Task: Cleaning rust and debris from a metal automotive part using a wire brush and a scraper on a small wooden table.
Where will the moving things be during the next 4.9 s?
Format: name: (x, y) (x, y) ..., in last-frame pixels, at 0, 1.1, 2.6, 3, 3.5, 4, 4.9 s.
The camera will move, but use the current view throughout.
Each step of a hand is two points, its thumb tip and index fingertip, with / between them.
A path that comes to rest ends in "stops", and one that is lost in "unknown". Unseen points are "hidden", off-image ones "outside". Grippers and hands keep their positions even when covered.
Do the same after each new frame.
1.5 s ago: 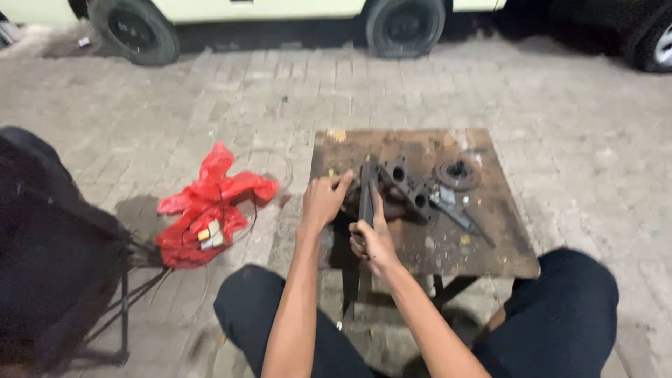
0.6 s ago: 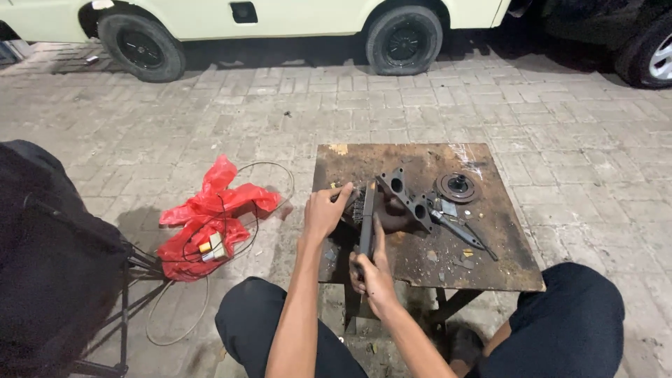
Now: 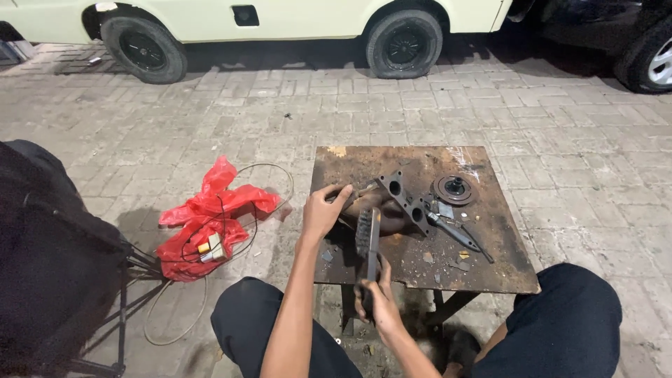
dark-handled wire brush: (371, 252) (372, 222) (363, 197) (363, 204) (364, 196) (365, 189) (365, 198)
right hand: (365, 280)/(378, 252) (366, 249)/(378, 212) (355, 205)/(371, 179) (356, 211)/(373, 183) (357, 208)/(374, 178) (350, 205)/(368, 173) (357, 212)/(370, 180)

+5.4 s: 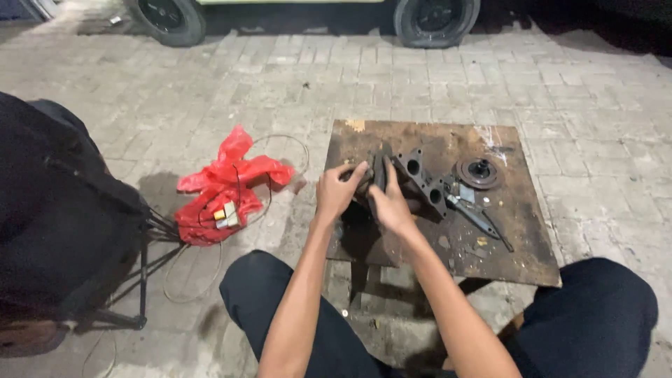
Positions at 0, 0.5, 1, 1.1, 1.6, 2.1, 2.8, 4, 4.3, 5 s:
dark-handled wire brush: (380, 176) (380, 173) (381, 176) (377, 195) (376, 207) (374, 207) (379, 170) (374, 199) (378, 183) (453, 250)
right hand: (368, 189)/(385, 157) (368, 185)/(388, 156) (373, 194)/(389, 159) (368, 217)/(386, 179) (366, 228)/(385, 188) (363, 231)/(385, 183) (366, 184)/(384, 151) (359, 222)/(384, 184) (362, 206)/(383, 170) (454, 277)/(458, 249)

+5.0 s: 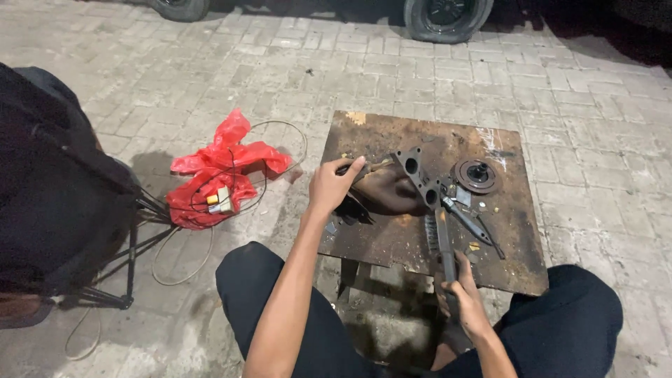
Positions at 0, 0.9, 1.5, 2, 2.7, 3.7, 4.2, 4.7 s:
dark-handled wire brush: (444, 252) (445, 253) (446, 252) (442, 255) (420, 248) (368, 205) (361, 208) (366, 195)
left hand: (363, 159)/(357, 164) (356, 147)/(343, 149) (350, 166)/(347, 161) (351, 164)/(350, 156) (342, 169)/(346, 172) (348, 178)/(357, 168) (346, 178)/(354, 171) (348, 179)/(353, 172)
right hand: (444, 280)/(449, 251) (452, 273)/(453, 253) (453, 274)/(447, 253) (447, 278)/(452, 254) (422, 287)/(427, 258) (348, 225)/(381, 190) (343, 228)/(376, 190) (349, 210)/(380, 179)

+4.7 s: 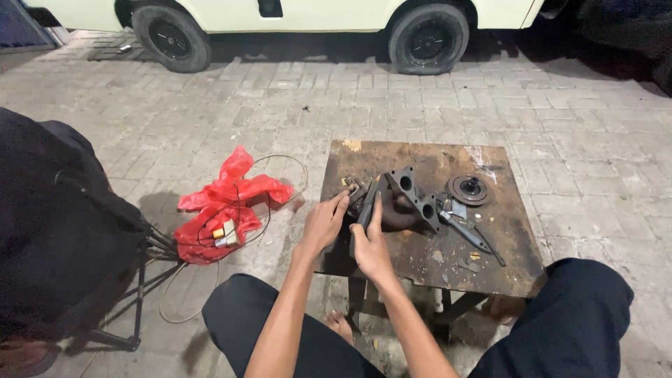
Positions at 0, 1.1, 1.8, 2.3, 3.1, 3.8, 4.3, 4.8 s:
dark-handled wire brush: (366, 210) (371, 218) (376, 199) (370, 214) (372, 201) (372, 208) (388, 247) (444, 273)
left hand: (349, 198)/(353, 192) (350, 196)/(352, 192) (347, 197)/(351, 195) (347, 197)/(350, 193) (348, 198)/(351, 194) (348, 195)/(350, 193) (348, 195)/(350, 191) (360, 174)/(347, 178)
right hand: (352, 225)/(378, 195) (361, 235)/(379, 203) (360, 215)/(381, 184) (357, 226)/(381, 198) (365, 208)/(386, 186) (364, 223)/(382, 195) (386, 259)/(391, 215) (458, 297)/(460, 244)

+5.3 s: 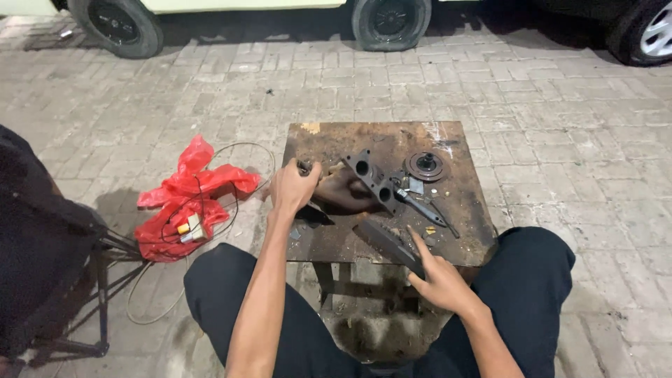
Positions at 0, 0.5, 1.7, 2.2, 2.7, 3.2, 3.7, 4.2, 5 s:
left hand: (317, 164)/(302, 180) (319, 176)/(307, 166) (310, 191)/(302, 165) (312, 201)/(302, 172) (312, 197)/(302, 171) (312, 193)/(302, 168) (312, 197)/(302, 171) (312, 191)/(302, 165) (313, 200)/(303, 172)
right hand: (407, 272)/(409, 227) (405, 272)/(406, 227) (406, 277)/(406, 230) (406, 278)/(406, 230) (405, 277)/(403, 234) (404, 278)/(401, 236) (406, 272)/(407, 235) (401, 267)/(401, 238) (404, 265)/(406, 238)

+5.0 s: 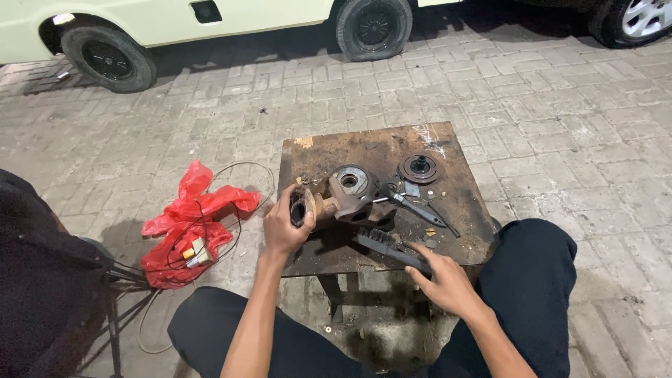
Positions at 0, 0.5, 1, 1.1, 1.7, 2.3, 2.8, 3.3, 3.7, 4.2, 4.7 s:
left hand: (310, 213)/(299, 185) (312, 208)/(299, 183) (311, 200)/(299, 176) (312, 205)/(299, 179) (314, 214)/(298, 187) (315, 224)/(299, 199) (314, 196)/(301, 178) (312, 203)/(299, 180) (316, 211)/(299, 186) stops
right hand: (407, 270)/(407, 242) (409, 268)/(409, 240) (411, 266)/(412, 239) (411, 268)/(411, 240) (408, 271)/(411, 245) (406, 268)/(408, 249) (408, 264)/(416, 248) (413, 259)/(421, 238) (413, 259)/(421, 241) (412, 257)/(417, 243) (409, 257)/(426, 238)

